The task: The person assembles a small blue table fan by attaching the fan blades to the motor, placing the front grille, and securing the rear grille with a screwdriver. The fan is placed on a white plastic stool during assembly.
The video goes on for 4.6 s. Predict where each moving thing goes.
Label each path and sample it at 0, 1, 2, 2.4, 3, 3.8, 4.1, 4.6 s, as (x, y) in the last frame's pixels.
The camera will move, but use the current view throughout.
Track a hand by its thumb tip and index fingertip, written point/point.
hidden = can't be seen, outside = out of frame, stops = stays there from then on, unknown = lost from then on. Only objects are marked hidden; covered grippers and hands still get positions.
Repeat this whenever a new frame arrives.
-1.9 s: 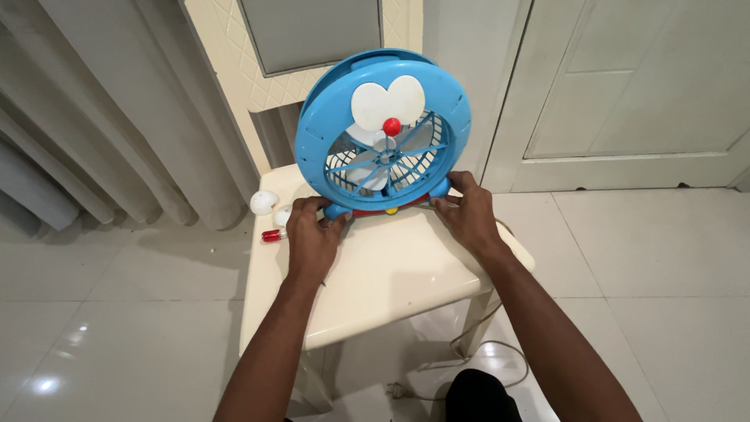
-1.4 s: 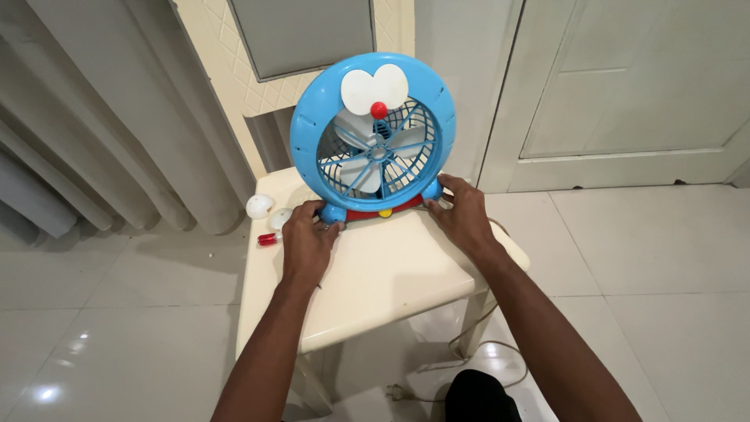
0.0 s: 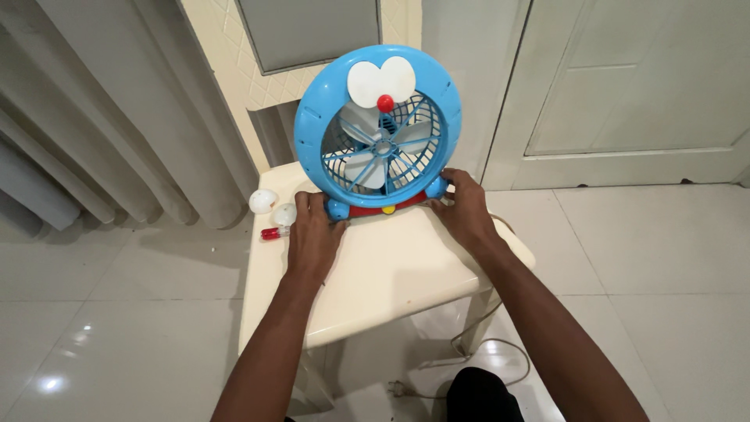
left hand: (347, 224)/(328, 199) (346, 220)/(327, 199) (347, 220)/(299, 173) (347, 201)/(293, 161) (340, 180)/(319, 153) (401, 196)/(360, 184) (404, 197)/(364, 183) (367, 201)/(355, 184)
right hand: (431, 200)/(442, 171) (432, 198)/(451, 166) (440, 140)/(461, 112) (436, 142)/(458, 114) (447, 138)/(462, 115) (409, 210)/(404, 175) (384, 234)/(408, 176) (388, 217)/(409, 194)

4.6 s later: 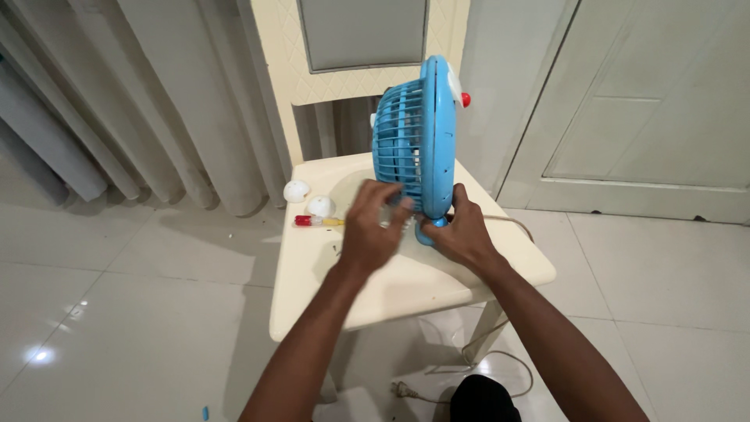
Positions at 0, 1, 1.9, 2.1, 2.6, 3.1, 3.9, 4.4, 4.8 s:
small blue table fan: (418, 145) (425, 154) (423, 154) (424, 157) (428, 154) (429, 153) (425, 153) (427, 160) (426, 161)
left hand: (408, 202)/(398, 185) (367, 161)/(361, 144) (350, 128)/(356, 124) (346, 132)/(351, 127) (352, 141)/(354, 138) (349, 146)/(355, 137) (348, 145)/(357, 137) (350, 147)/(359, 137) (355, 145)/(362, 136)
right hand: (421, 220)/(442, 201) (442, 216)/(442, 190) (470, 203)/(471, 173) (489, 181)/(469, 168) (508, 150)/(484, 150) (510, 150)/(485, 153) (505, 161)/(484, 160) (466, 222)/(471, 202) (463, 225)/(469, 206)

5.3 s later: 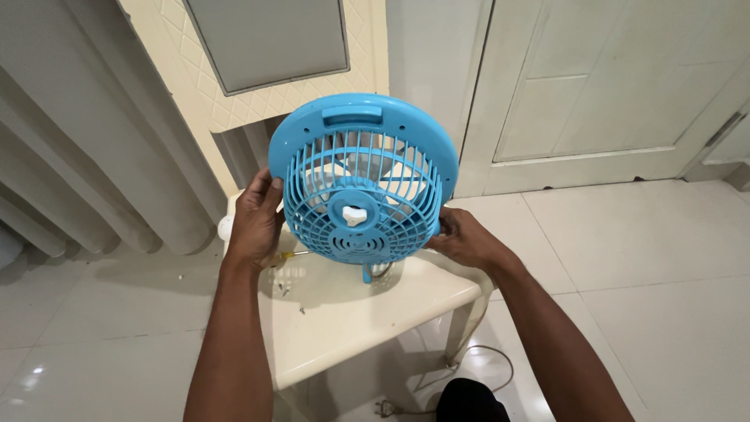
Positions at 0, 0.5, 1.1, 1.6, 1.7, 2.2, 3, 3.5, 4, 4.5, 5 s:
left hand: (281, 179)/(287, 165) (276, 184)/(292, 169) (317, 229)/(296, 181) (312, 223)/(297, 179) (311, 223)/(300, 181) (318, 243)/(321, 219) (320, 247)/(317, 221) (282, 188)/(271, 157) (283, 187)/(281, 160) stops
right hand: (417, 242)/(416, 230) (417, 244)/(416, 228) (411, 235)/(407, 214) (418, 233)/(414, 192) (415, 236)/(408, 208) (416, 237)/(416, 219) (418, 236)/(409, 217) (416, 239)/(408, 214) (454, 175)/(435, 163) (449, 177)/(431, 177) (451, 176)/(431, 171)

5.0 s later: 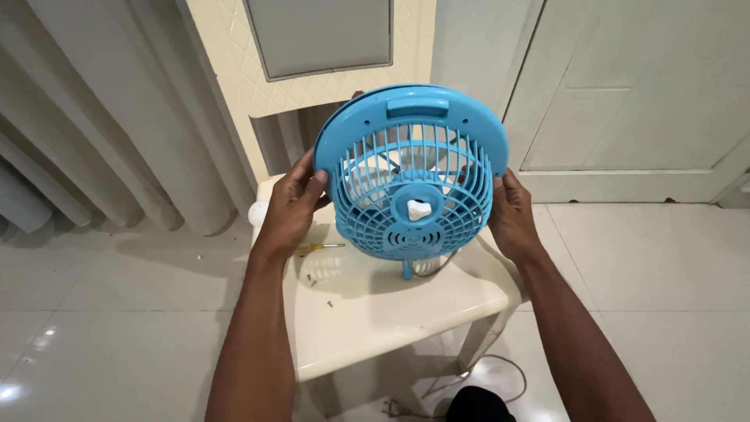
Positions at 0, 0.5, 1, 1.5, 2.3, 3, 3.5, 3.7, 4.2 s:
small blue table fan: (411, 173) (414, 173) (420, 175) (414, 173) (415, 160) (389, 162) stops
left hand: (325, 173)/(323, 145) (330, 170)/(328, 142) (335, 168)/(336, 145) (317, 156)/(318, 141) (345, 119)/(341, 131) (387, 184)/(367, 136) (367, 183)/(363, 138) (369, 184)/(363, 135) (395, 199)/(362, 137)
right hand: (494, 175)/(472, 169) (499, 176)/(477, 165) (507, 177)/(486, 162) (488, 196)/(480, 179) (439, 219)/(467, 194) (386, 226)/(401, 195) (379, 228)/(389, 195) (377, 228)/(389, 189) (373, 248)/(406, 190)

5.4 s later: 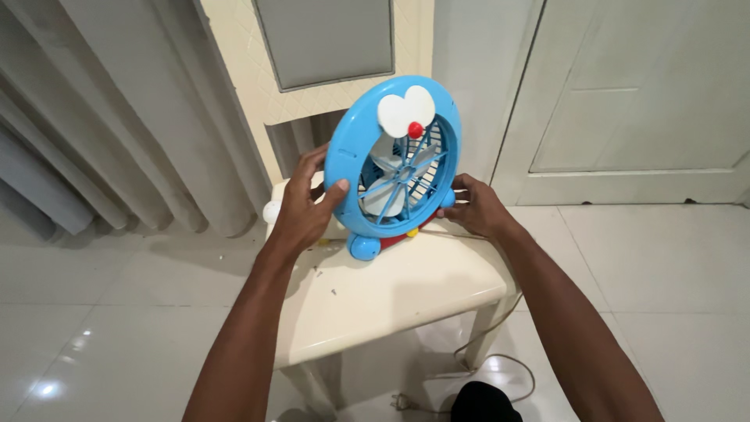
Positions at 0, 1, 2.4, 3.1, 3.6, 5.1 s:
left hand: (348, 184)/(336, 147) (369, 256)/(341, 233) (363, 250)/(343, 237) (353, 209)/(310, 188) (351, 198)/(321, 177) (319, 274)/(316, 265)
right hand: (441, 213)/(443, 190) (438, 218)/(444, 190) (448, 177)/(454, 145) (448, 178)/(462, 148) (449, 169)/(455, 143) (421, 208)/(449, 163)

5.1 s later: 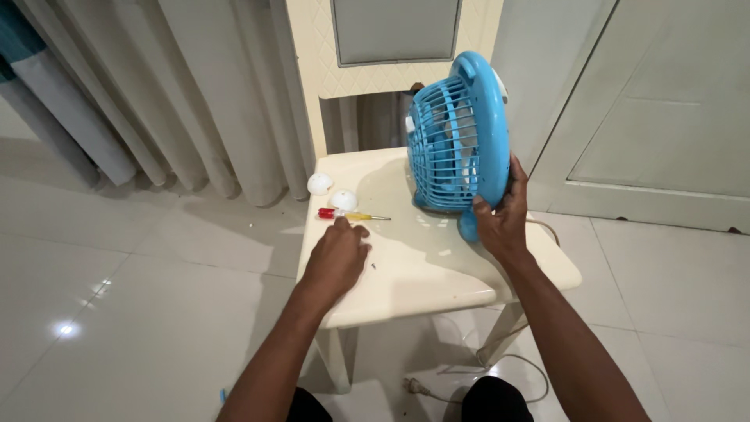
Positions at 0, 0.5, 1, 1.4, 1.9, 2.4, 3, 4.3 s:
small blue table fan: (459, 144) (471, 142) (475, 144) (484, 152) (478, 156) (472, 154) stops
left hand: (366, 244)/(363, 235) (359, 253)/(362, 249) (352, 261)/(359, 249) (355, 251)/(360, 245) (412, 211)/(417, 198) (536, 175)/(552, 165) (552, 164)/(555, 164) (557, 153)/(562, 148)
right hand: (476, 194)/(511, 154) (503, 182)/(527, 151) (524, 181)/(539, 153) (553, 180)/(538, 167) (562, 174)/(532, 171) (560, 172)/(529, 165) (556, 176)/(537, 157) (556, 179)/(540, 157)

